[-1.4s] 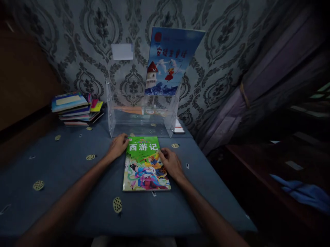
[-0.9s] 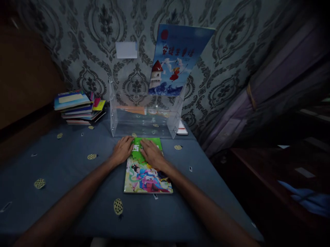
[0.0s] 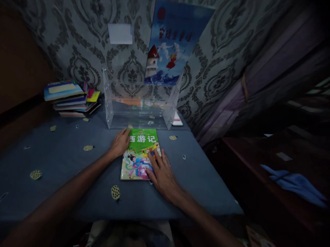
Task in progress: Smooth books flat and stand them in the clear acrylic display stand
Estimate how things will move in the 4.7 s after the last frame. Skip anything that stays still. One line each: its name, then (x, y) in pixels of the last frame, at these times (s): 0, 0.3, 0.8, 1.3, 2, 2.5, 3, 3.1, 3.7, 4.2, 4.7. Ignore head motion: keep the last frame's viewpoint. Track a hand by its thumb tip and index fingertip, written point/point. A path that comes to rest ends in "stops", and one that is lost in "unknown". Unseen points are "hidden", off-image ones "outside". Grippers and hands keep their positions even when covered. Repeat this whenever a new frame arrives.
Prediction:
green Journey to the West picture book: (142, 154) (141, 155) (143, 154) (157, 145) (161, 132) (162, 134) (160, 136) (159, 139) (155, 144) (161, 131) (162, 131)
right hand: (147, 169)/(147, 153) (149, 169)/(148, 154) (154, 164)/(156, 150) (174, 136)/(165, 131) (180, 123)/(177, 124) (179, 125)/(178, 128) (176, 127)/(176, 130) (174, 128)/(175, 132) (167, 130)/(169, 133) (175, 116)/(175, 120) (178, 116)/(175, 118)

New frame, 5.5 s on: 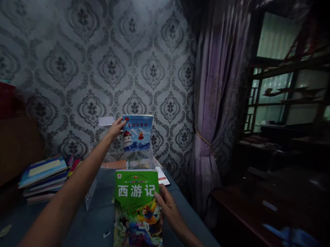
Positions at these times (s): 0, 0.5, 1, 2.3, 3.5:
green Journey to the West picture book: (138, 209) (137, 208) (137, 209) (137, 135) (139, 145)
left hand: (128, 120)/(127, 119) (129, 121)/(125, 114) (122, 208)/(124, 199) (128, 142)/(128, 136) (126, 142)/(124, 137)
right hand: (154, 192)/(151, 190) (154, 191)/(151, 191) (154, 195)/(150, 194) (149, 136)/(146, 132) (150, 135)/(148, 131)

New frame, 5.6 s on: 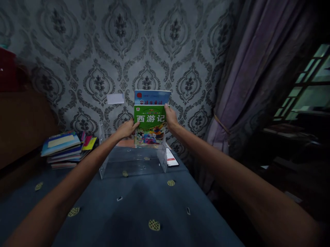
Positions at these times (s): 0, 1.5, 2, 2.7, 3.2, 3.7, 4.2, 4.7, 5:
small blue carp storybook: (61, 143) (61, 143) (58, 144) (67, 211) (75, 239) (124, 219) (127, 217) stops
left hand: (139, 123)/(136, 125) (50, 154)/(51, 150) (43, 156)/(49, 152) (49, 225)/(51, 209) outside/(62, 226) (114, 227)/(113, 205) (117, 195)/(120, 184) (117, 195)/(121, 184) (122, 195)/(126, 183)

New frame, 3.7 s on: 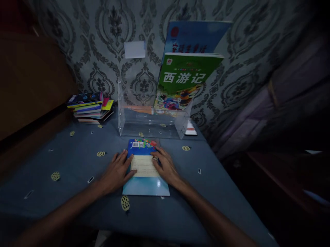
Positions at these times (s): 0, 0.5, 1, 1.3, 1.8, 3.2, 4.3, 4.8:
left hand: (134, 170)/(133, 156) (135, 149)/(138, 142) (136, 150)/(139, 142) (140, 150)/(143, 142) (160, 185)/(168, 177) (160, 191)/(163, 177) (121, 185)/(133, 181) (125, 185)/(134, 182)
right hand: (153, 159)/(149, 154) (144, 149)/(139, 143) (159, 147)/(153, 140) (160, 146)/(154, 139) (158, 146)/(154, 139) (165, 179)/(159, 166) (169, 189)/(160, 181) (139, 176)/(131, 169)

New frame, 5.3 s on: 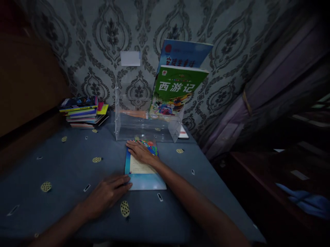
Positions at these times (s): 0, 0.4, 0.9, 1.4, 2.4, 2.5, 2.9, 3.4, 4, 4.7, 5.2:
small blue carp storybook: (143, 165) (143, 165) (143, 165) (143, 165) (144, 170) (145, 170) (148, 168) (152, 148) (148, 145) (148, 166) (147, 168)
left hand: (124, 190)/(133, 185) (125, 191)/(134, 185) (129, 152)/(133, 146) (128, 168)/(133, 158) (125, 202)/(133, 173) (126, 201)/(133, 173) (129, 188)/(135, 168) (128, 143)/(132, 149) (120, 118)/(124, 138) (132, 142)/(132, 146) (130, 149)/(131, 146)
right hand: (129, 151)/(125, 145) (151, 150)/(147, 143) (154, 151)/(150, 143) (153, 151)/(149, 143) (162, 194)/(157, 173) (163, 203)/(158, 176) (168, 189)/(162, 172) (157, 149)/(154, 144) (160, 150)/(163, 157) (161, 161)/(164, 167) (159, 163)/(160, 162)

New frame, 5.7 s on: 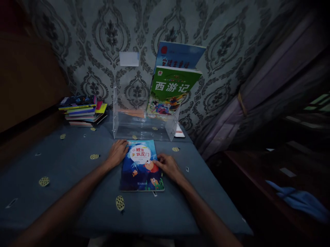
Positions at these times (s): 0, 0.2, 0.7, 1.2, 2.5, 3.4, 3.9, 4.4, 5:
left hand: (128, 147)/(130, 144) (128, 147)/(130, 144) (128, 146)/(129, 143) (128, 144)/(130, 141) (144, 146)/(151, 144) (149, 155)/(156, 155) (151, 188)/(162, 190) (153, 189)/(163, 189) (125, 193)/(138, 187)
right hand: (154, 160)/(155, 159) (154, 156)/(153, 153) (145, 151)/(145, 145) (145, 149)/(145, 142) (157, 145)/(152, 136) (156, 145)/(151, 138) (151, 147)/(150, 140) (154, 164)/(149, 155) (156, 169)/(150, 159)

